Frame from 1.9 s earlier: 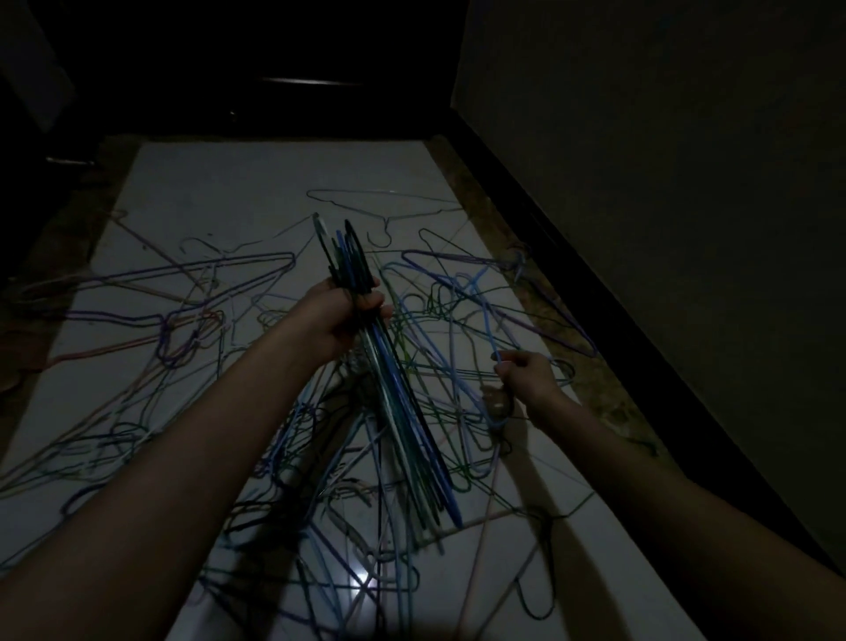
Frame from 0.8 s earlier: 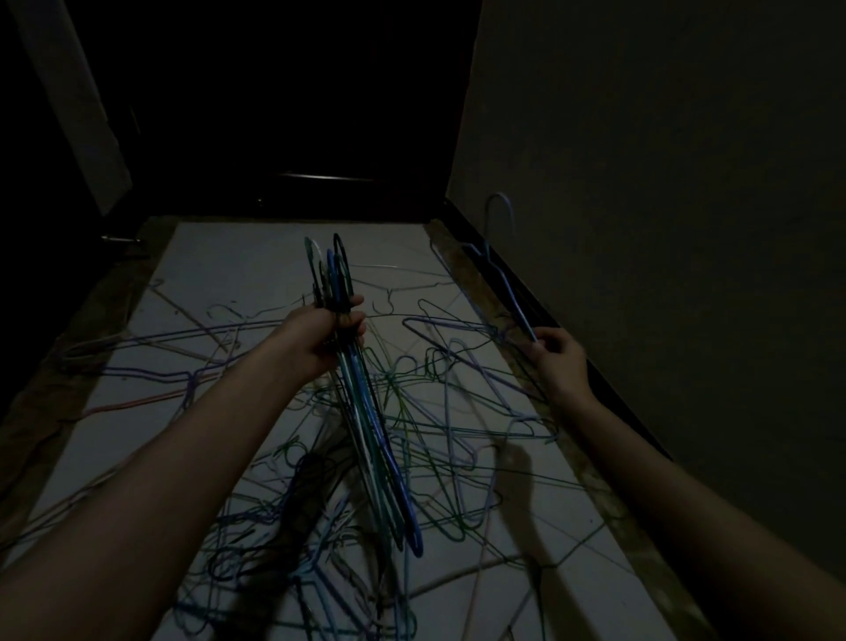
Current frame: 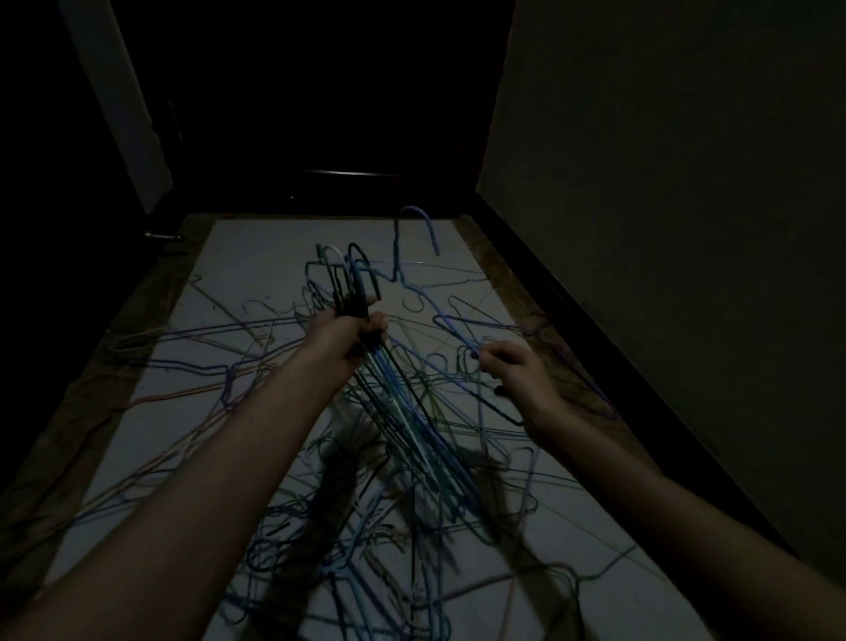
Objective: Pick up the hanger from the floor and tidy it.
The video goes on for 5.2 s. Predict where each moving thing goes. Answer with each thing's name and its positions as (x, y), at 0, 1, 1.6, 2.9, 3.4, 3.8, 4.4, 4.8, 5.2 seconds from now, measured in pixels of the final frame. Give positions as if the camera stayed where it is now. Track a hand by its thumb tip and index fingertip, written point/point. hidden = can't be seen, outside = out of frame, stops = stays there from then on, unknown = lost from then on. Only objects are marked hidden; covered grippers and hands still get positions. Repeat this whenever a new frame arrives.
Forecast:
bundle of wire hangers: (390, 390) (384, 395) (378, 401) (379, 407) (374, 402) (380, 401) (395, 372) (390, 372) (397, 362)
bright blue hanger: (430, 324) (404, 397) (395, 405) (395, 411) (391, 406) (397, 403) (416, 378) (410, 375) (416, 367)
thin dark green hanger: hidden (492, 389) (492, 389) (490, 397) (513, 417) (519, 395) (577, 324) (578, 288) (626, 229)
left hand: (375, 326)/(376, 306) (379, 338)/(371, 322) (382, 341)/(374, 327) (376, 352)/(368, 337) (373, 344)/(363, 329) (377, 339)/(364, 325) (392, 300)/(383, 284) (390, 297)/(384, 273) (396, 296)/(390, 272)
right hand: (478, 352)/(474, 354) (442, 412)/(438, 408) (442, 393)/(452, 372) (444, 383)/(448, 385) (474, 393)/(475, 395) (483, 372)/(482, 376) (509, 319)/(509, 322) (514, 282)/(515, 284) (535, 237)/(535, 235)

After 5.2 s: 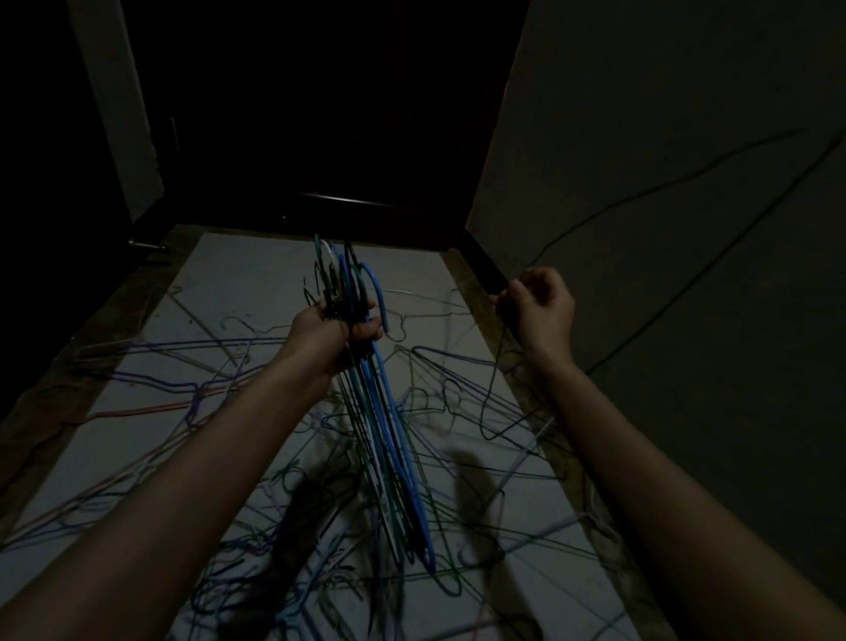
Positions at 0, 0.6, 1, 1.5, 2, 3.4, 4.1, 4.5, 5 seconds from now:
bundle of wire hangers: (373, 397) (377, 400) (392, 423) (374, 430) (335, 433) (219, 473) (204, 481) (172, 455) (145, 460)
thin dark green hanger: (601, 284) (454, 338) (428, 402) (404, 444) hidden hidden hidden hidden hidden
light blue hanger: hidden hidden hidden hidden outside outside (342, 632) (380, 607) (418, 555)
left hand: (377, 330)/(373, 306) (383, 310)/(383, 289) (401, 338)/(402, 313) (384, 351)/(385, 325) (340, 365)/(342, 347) (259, 399)/(259, 379) (246, 398)/(247, 381) (221, 375)/(224, 362) (205, 376)/(211, 361)
right hand: (517, 283)/(517, 281) (459, 288)/(453, 286) (417, 337)/(413, 334) (398, 351)/(385, 343) (429, 474)/(424, 471) (312, 595)/(309, 571) (315, 591)/(314, 570) (331, 547)/(322, 537) (334, 479)/(329, 493)

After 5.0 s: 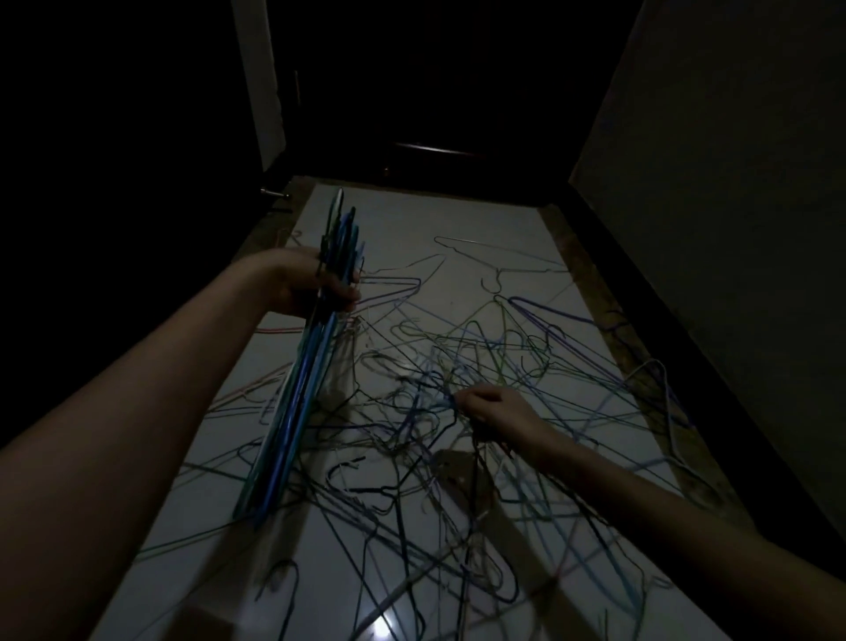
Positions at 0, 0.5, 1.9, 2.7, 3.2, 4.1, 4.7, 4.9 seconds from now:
bundle of wire hangers: (312, 357) (345, 358) (444, 342) (445, 311) (407, 307) (416, 332) (458, 331) (444, 336)
light blue hanger: (529, 469) (570, 426) (618, 344) (635, 296) (668, 297) (653, 364) (655, 324) (633, 308)
left hand: (354, 295)/(360, 282) (390, 293)/(393, 279) (448, 270)/(437, 263) (461, 241)/(449, 234) (440, 242)/(426, 228) (441, 265)/(441, 249) (489, 264)/(476, 251) (480, 268)/(469, 256)
right hand: (453, 396)/(447, 409) (478, 367)/(469, 359) (595, 331)/(562, 314) (560, 233)/(554, 251) (606, 222)/(599, 242) (592, 281)/(588, 302) (662, 249)/(647, 264) (655, 237)/(643, 245)

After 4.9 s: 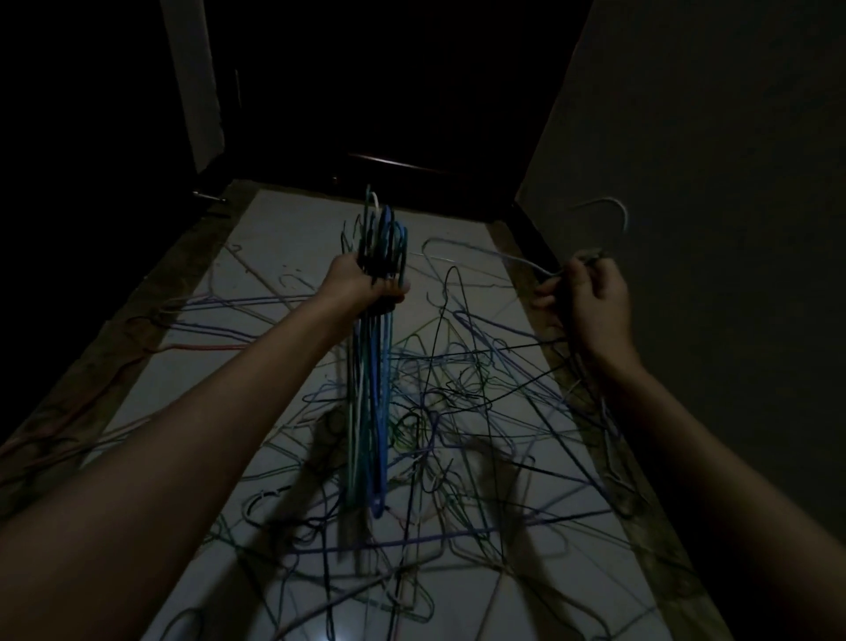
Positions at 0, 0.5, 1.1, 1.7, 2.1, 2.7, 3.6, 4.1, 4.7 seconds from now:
bundle of wire hangers: (371, 357) (367, 332) (391, 385) (393, 424) (369, 396) (330, 391) (331, 364) (325, 362) (317, 359)
light blue hanger: (555, 330) (509, 254) (450, 392) (411, 425) (383, 403) (345, 392) (348, 368) (343, 365) (337, 362)
purple hanger: hidden hidden hidden hidden hidden (433, 522) (498, 484) (502, 438) (543, 344)
left hand: (409, 287)/(399, 274) (399, 258)/(388, 240) (416, 321)/(417, 299) (419, 358)/(424, 334) (393, 329)/(396, 312) (358, 325)/(361, 307) (357, 295)/(362, 276) (351, 294)/(356, 277) (345, 292)/(348, 274)
right hand: (576, 261)/(564, 269) (540, 188)/(523, 188) (451, 307)/(442, 312) (415, 329)/(416, 326) (413, 373)/(411, 358) (420, 460)/(431, 449) (477, 446)/(467, 442) (481, 400)/(466, 395) (478, 349)/(466, 346)

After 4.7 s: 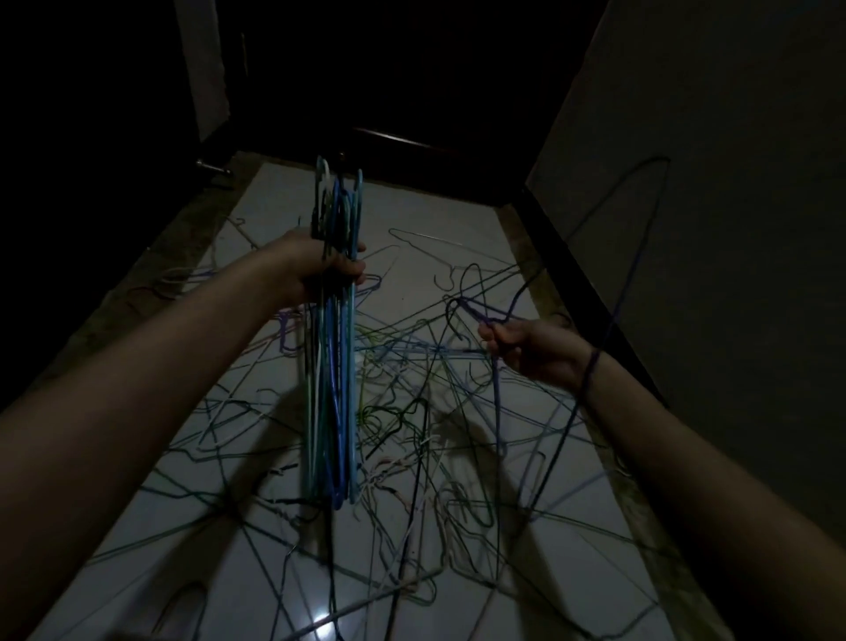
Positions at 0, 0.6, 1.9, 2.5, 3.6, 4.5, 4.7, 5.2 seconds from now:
bundle of wire hangers: (332, 337) (338, 346) (406, 348) (397, 339) (404, 327) (443, 368) (436, 355) (413, 349)
purple hanger: (562, 330) (575, 322) (582, 287) (628, 290) (561, 309) (477, 321) (464, 321) (515, 241)
left hand: (361, 269)/(366, 250) (367, 278)/(373, 259) (456, 273)/(447, 257) (443, 257)/(427, 241) (450, 229)/(449, 209) (484, 287)/(482, 248) (463, 271)/(454, 244) (429, 279)/(426, 251)
right hand: (493, 334)/(482, 330) (488, 335)/(480, 323) (474, 265)/(464, 248) (506, 295)/(496, 274) (575, 239)/(567, 231) (486, 253)/(487, 231) (466, 264)/(467, 272) (528, 230)/(511, 227)

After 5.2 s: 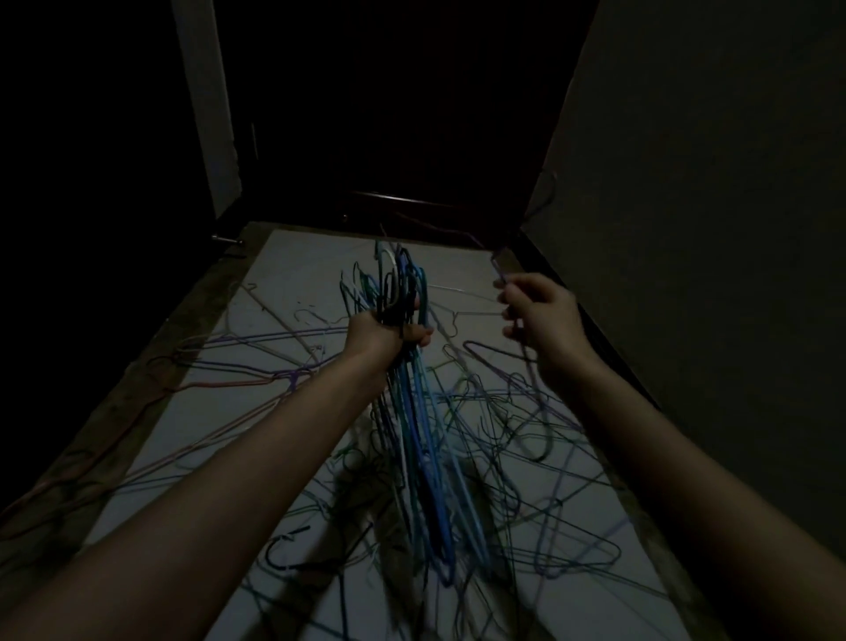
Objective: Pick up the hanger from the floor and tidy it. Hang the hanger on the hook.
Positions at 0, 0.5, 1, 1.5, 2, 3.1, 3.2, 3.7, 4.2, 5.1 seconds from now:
bundle of wire hangers: (412, 403) (431, 400) (430, 374) (436, 206) hidden hidden hidden hidden hidden hidden
purple hanger: (496, 297) (453, 380) (463, 356) (481, 198) hidden hidden hidden hidden hidden hidden
left hand: (423, 335)/(418, 309) (435, 335)/(429, 318) (446, 328)/(437, 307) (454, 160)/(454, 147) unknown
right hand: (509, 284)/(493, 282) (449, 350)/(440, 355) (432, 391)/(455, 351) (478, 232)/(476, 200) unknown

